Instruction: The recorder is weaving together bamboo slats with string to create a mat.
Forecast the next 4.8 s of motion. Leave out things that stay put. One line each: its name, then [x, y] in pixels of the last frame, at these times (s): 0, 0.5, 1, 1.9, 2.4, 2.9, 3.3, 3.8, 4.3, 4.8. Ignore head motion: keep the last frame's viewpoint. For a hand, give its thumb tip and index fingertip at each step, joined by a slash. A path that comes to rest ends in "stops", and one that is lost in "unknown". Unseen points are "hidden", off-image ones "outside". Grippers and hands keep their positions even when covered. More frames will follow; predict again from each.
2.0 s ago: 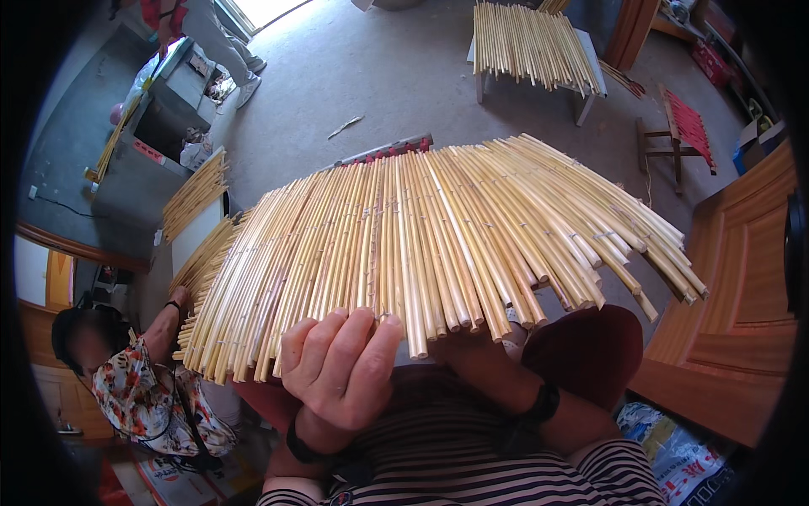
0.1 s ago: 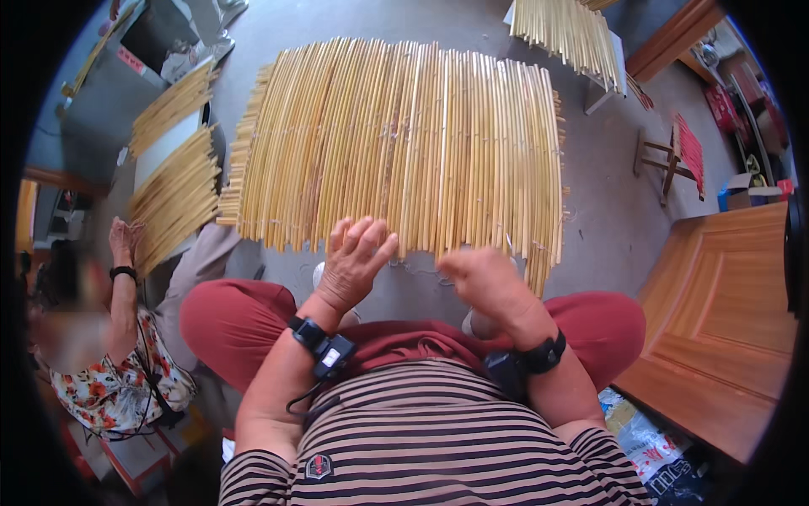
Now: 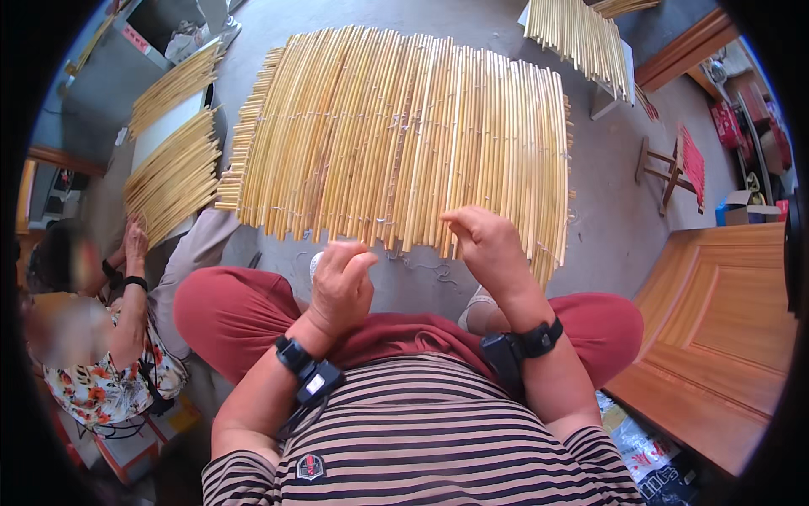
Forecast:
large bamboo slat mat: [404, 139] [392, 142] [396, 145] [408, 116] stops
clear plastic box with green label: hidden hidden hidden hidden [265, 322] [262, 336] [260, 349] [191, 337] [422, 145] [493, 133]
left hand: [370, 263]/[381, 247] [394, 236]/[405, 236] [401, 231]/[404, 226] [223, 378]/[239, 357] [283, 342]/[279, 343] [278, 333]/[260, 329] [262, 366]/[246, 353] [205, 368]/[171, 317] [435, 189]/[397, 102] [485, 169]/[502, 58]
right hand: [454, 236]/[447, 230] [413, 222]/[411, 219] [407, 224]/[410, 221] [477, 198]/[469, 160] [481, 186]/[474, 148] [484, 186]/[477, 145] [472, 196]/[471, 147] [464, 202]/[460, 151] [493, 141]/[439, 102] [545, 114]/[485, 102]

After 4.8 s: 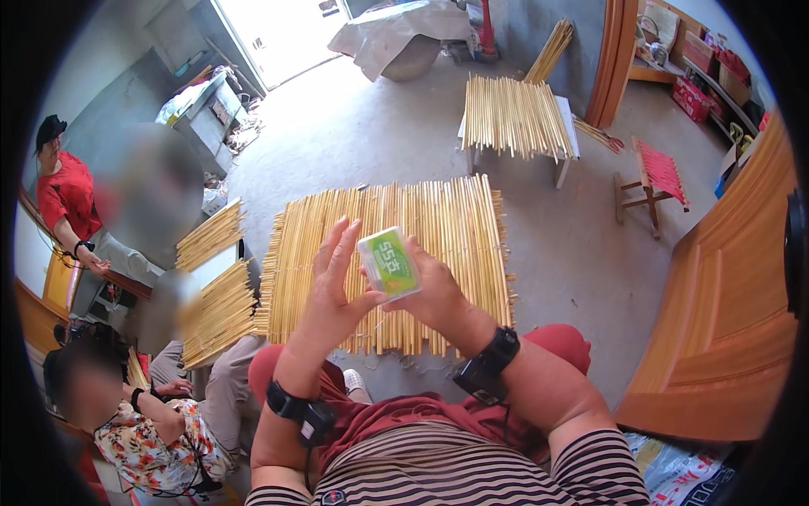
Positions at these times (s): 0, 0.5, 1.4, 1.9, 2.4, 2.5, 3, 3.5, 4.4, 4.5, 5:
clear plastic box with green label: [389, 264] [386, 266] [357, 295] [367, 295] [353, 310] [355, 305] [360, 305] [362, 301] [352, 286] [352, 286] [351, 300]
small sewing needle: hidden hidden hidden hidden hidden hidden [256, 154] [257, 127] hidden hidden hidden
left hand: [381, 291]/[358, 223] [386, 286]/[363, 252] [325, 285]/[329, 269] [339, 301]/[343, 297] [351, 331]/[344, 327] [352, 327]/[343, 321] [255, 157]/[256, 157] [254, 130]/[252, 128] [255, 150]/[260, 157] [293, 190]/[319, 210] [356, 336]/[333, 276]
right hand: [415, 239]/[379, 246] [394, 274]/[393, 243] [384, 313]/[365, 262] [381, 312]/[373, 262] [374, 342]/[361, 284] [374, 338]/[362, 282] [393, 338]/[381, 280] [397, 335]/[383, 279] [384, 319]/[376, 262] [387, 316]/[377, 262] [364, 309]/[358, 269]

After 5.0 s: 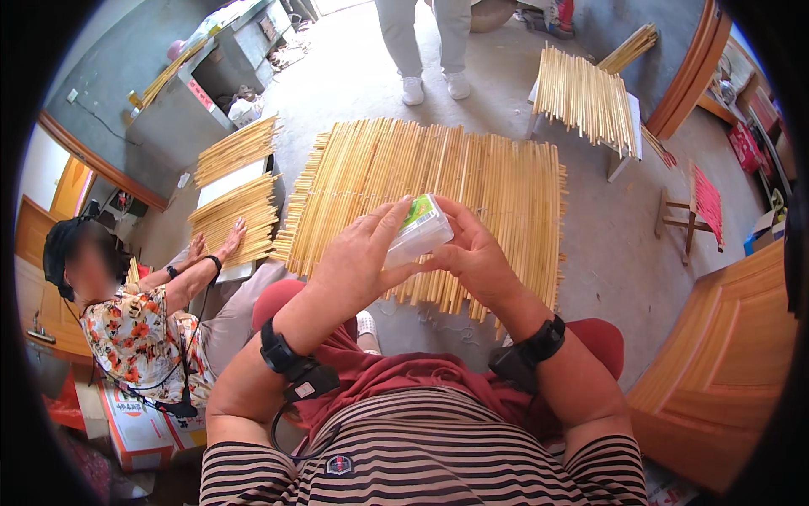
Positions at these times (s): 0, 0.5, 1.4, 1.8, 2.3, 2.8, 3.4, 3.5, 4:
clear plastic box with green label: [417, 229] [400, 245] [312, 367] hidden hidden hidden hidden hidden hidden
white string: hidden hidden [435, 247] [430, 245] [435, 242] [436, 237] [447, 231] [442, 237] [390, 232]
left hand: [415, 269]/[409, 197] [395, 265]/[394, 217] [314, 376]/[300, 365] [246, 325]/[244, 319] [390, 277]/[396, 261] [360, 247]/[364, 253] [423, 253]/[415, 247] [421, 247]/[415, 245] [382, 189]/[396, 179]
right hand: [436, 241]/[432, 197] [420, 243]/[407, 207] [443, 262]/[437, 252] [466, 205]/[462, 194] [472, 197]/[465, 190] [507, 178]/[499, 172] [479, 186]/[474, 178] [460, 206]/[455, 197] [428, 234]/[430, 245]

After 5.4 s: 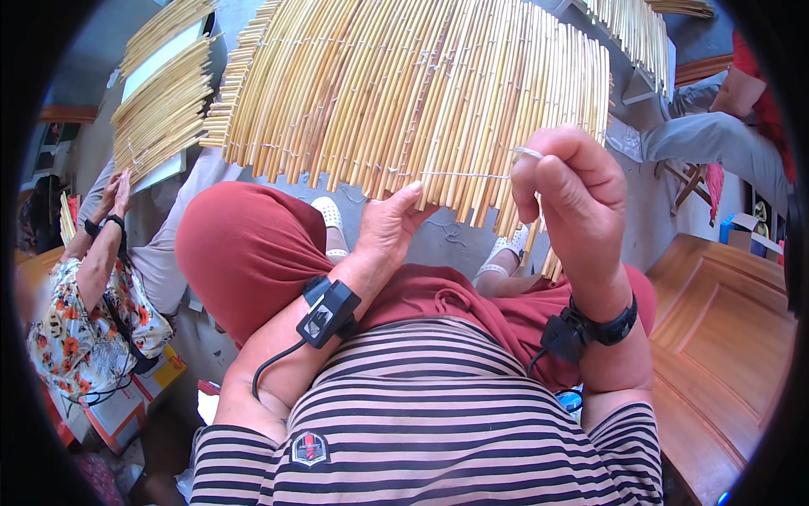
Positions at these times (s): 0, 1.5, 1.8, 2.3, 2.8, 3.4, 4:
large bamboo slat mat: [417, 99] [419, 76] [412, 74] [406, 84] [401, 78] [409, 69] [410, 75]
white string: [468, 175] [514, 136] [529, 142] stops
long metal weaving needle: [526, 152] hidden [420, 212] hidden hidden hidden hidden
left hand: [418, 184]/[420, 169] [408, 180]/[405, 152] [409, 205]/[418, 166] [409, 187]/[412, 185] [416, 180]/[417, 154] [411, 182]/[407, 181] [413, 181]/[408, 156]
right hand: [546, 165]/[527, 159] [435, 166]/[438, 158] [444, 172]/[450, 168] [437, 170]/[441, 165] [434, 162]/[438, 165] [438, 166]/[440, 166] [437, 166]/[437, 160]

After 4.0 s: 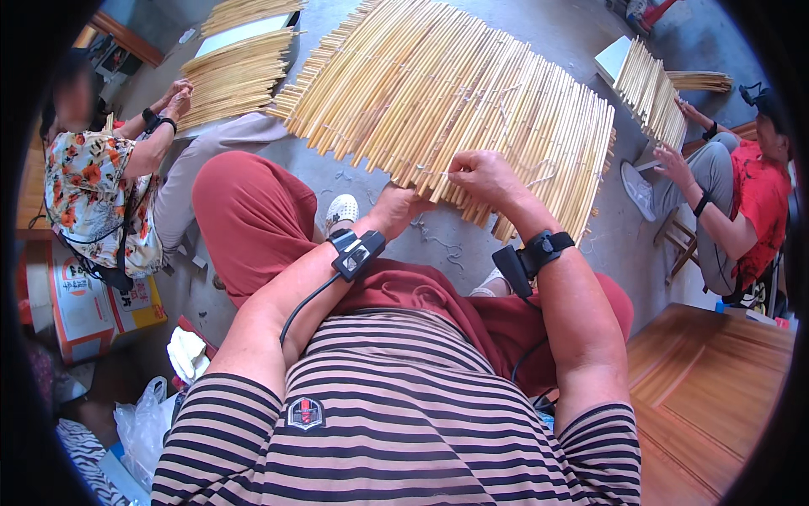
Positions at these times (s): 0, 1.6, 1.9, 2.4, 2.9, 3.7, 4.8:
large bamboo slat mat: [449, 104] [443, 111] [440, 109] [440, 117] [436, 120] [460, 117] [446, 108]
white string: [531, 171] [514, 144] [515, 142] [516, 143] [510, 144] [538, 155] [543, 306]
long metal weaving needle: hidden hidden hidden hidden hidden [635, 144] [577, 412]
left hand: [431, 186]/[432, 168] [438, 183]/[444, 182] [437, 180]/[444, 178] [442, 183]/[445, 170] [440, 180]/[444, 169] [434, 182]/[442, 174] [454, 181]/[462, 195]
right hand: [454, 173]/[455, 170] [448, 182]/[451, 184] [450, 183]/[451, 190] [450, 181]/[455, 192] [449, 179]/[455, 194] [672, 146]/[663, 139] [561, 424]/[554, 426]

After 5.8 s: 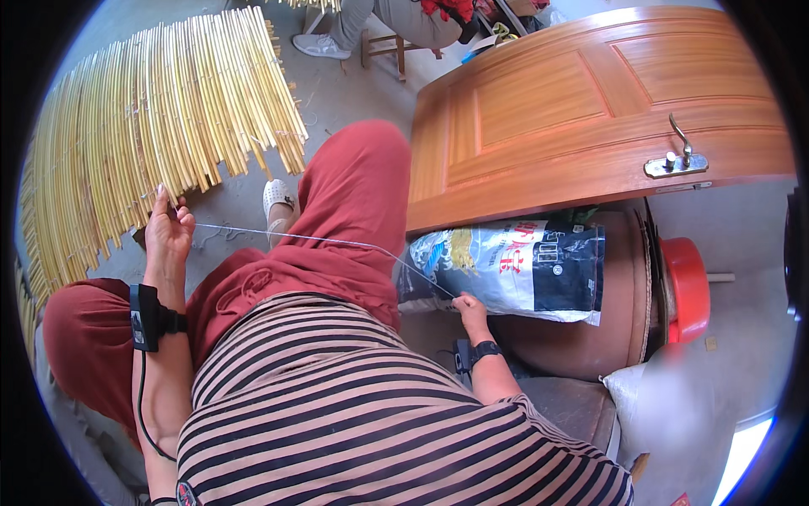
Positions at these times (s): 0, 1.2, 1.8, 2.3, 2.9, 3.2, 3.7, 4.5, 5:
large bamboo slat mat: [158, 120] [108, 137] stops
white string: [322, 239] [271, 247] [120, 104] [100, 91] [156, 63] [148, 59] [125, 81] [81, 184] [78, 188]
left hand: [161, 182]/[168, 187] [168, 201]/[187, 215] unknown
right hand: [456, 297]/[455, 300] [490, 183]/[485, 171] outside [232, 25]/[226, 32] [268, 13]/[269, 16] [255, 14]/[251, 20] [274, 9]/[265, 11] [205, 58]/[202, 56] [192, 71]/[190, 73]

